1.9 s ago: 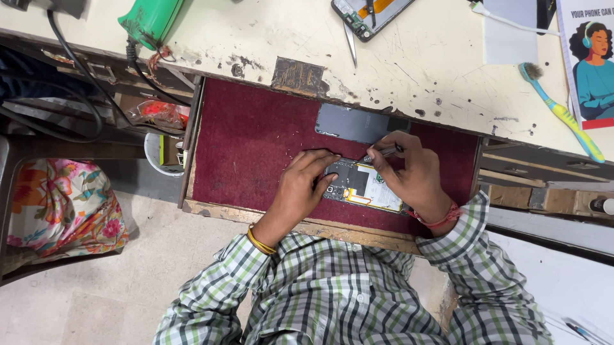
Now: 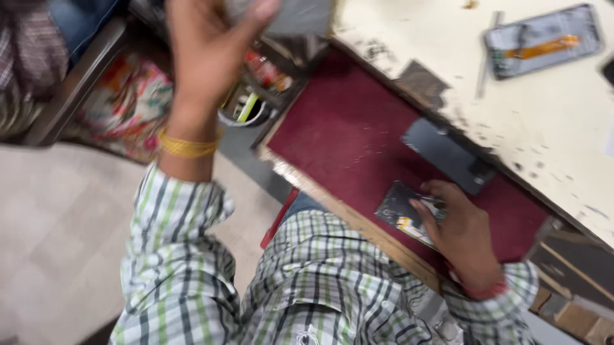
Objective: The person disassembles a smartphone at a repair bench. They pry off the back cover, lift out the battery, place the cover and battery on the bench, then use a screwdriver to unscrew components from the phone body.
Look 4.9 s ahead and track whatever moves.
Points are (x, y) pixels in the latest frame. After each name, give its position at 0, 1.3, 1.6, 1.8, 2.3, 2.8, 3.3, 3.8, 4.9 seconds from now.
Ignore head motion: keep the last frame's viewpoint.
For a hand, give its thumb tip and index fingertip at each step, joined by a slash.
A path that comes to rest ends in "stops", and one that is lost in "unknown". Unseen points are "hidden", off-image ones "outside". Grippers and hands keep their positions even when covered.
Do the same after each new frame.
silver precision screwdriver: (432, 201) (447, 203) (455, 209) (436, 212) (451, 212) (468, 214) (457, 230) (444, 229) (444, 200)
right hand: (420, 203)/(427, 190) (441, 208)/(457, 190) (439, 205)/(463, 192) (426, 210)/(433, 200) (432, 209)/(445, 203) (448, 210)/(493, 203) (436, 225)/(486, 231) (419, 226)/(468, 228) (425, 199)/(461, 192)

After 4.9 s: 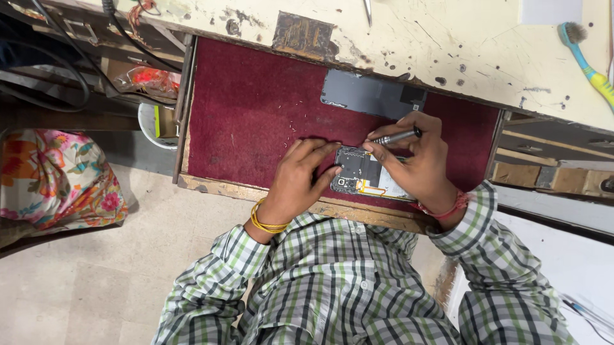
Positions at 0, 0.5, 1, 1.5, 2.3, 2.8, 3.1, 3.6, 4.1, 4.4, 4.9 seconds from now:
silver precision screwdriver: (391, 138) (390, 133) (390, 133) (391, 129) (394, 131) (394, 134) (394, 134) (390, 140) (402, 145) (396, 158) (393, 158)
left hand: (339, 170)/(338, 142) (340, 172)/(340, 145) (339, 173)/(339, 146) (339, 172)/(339, 145) (351, 159)/(346, 149) (349, 160)/(345, 152) (348, 160)/(345, 152) (347, 159)/(344, 150) (339, 148)/(340, 155) (335, 149)/(338, 166) (337, 150)/(339, 168)
right hand: (373, 144)/(404, 122) (372, 138)/(402, 116) (372, 137)/(402, 115) (372, 135)/(402, 111) (379, 133)/(412, 111) (376, 140)/(408, 117) (376, 141)/(407, 118) (375, 147)/(403, 122) (383, 150)/(424, 130) (378, 163)/(420, 150) (374, 163)/(417, 149)

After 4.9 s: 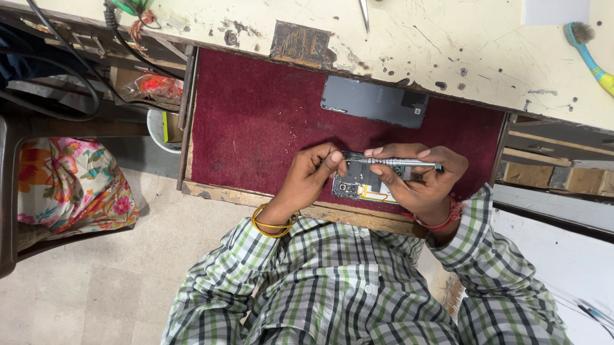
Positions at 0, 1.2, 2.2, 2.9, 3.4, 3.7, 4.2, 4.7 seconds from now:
silver precision screwdriver: (395, 162) (403, 141) (397, 138) (369, 154) (368, 154) stops
left hand: (339, 154)/(342, 172) (338, 160)/(337, 140) (341, 166)/(341, 144) (341, 167)/(341, 145) (299, 141)/(295, 125) (292, 135)/(291, 125) (292, 133)/(288, 126) (315, 146)/(304, 147)
right hand: (376, 167)/(419, 153) (383, 146)/(420, 126) (379, 144)/(410, 121) (366, 160)/(373, 141) (346, 162)/(355, 149) (352, 160)/(360, 147) (353, 162)/(366, 143) (355, 162)/(368, 143)

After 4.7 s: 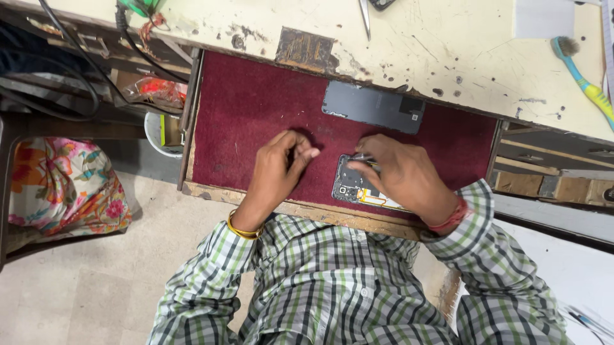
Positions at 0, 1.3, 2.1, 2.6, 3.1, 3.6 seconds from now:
silver precision screwdriver: (363, 158) (384, 158) (377, 157) (374, 155) hidden hidden
left hand: (314, 151)/(304, 152) (329, 151)/(343, 154) (334, 171)/(337, 150) (334, 171)/(338, 153) (317, 156)/(321, 144) (279, 120)/(279, 114)
right hand: (353, 167)/(366, 149) (368, 167)/(403, 147) (365, 166)/(385, 140) (361, 165)/(377, 139) (347, 172)/(352, 158) (343, 179)/(351, 166)

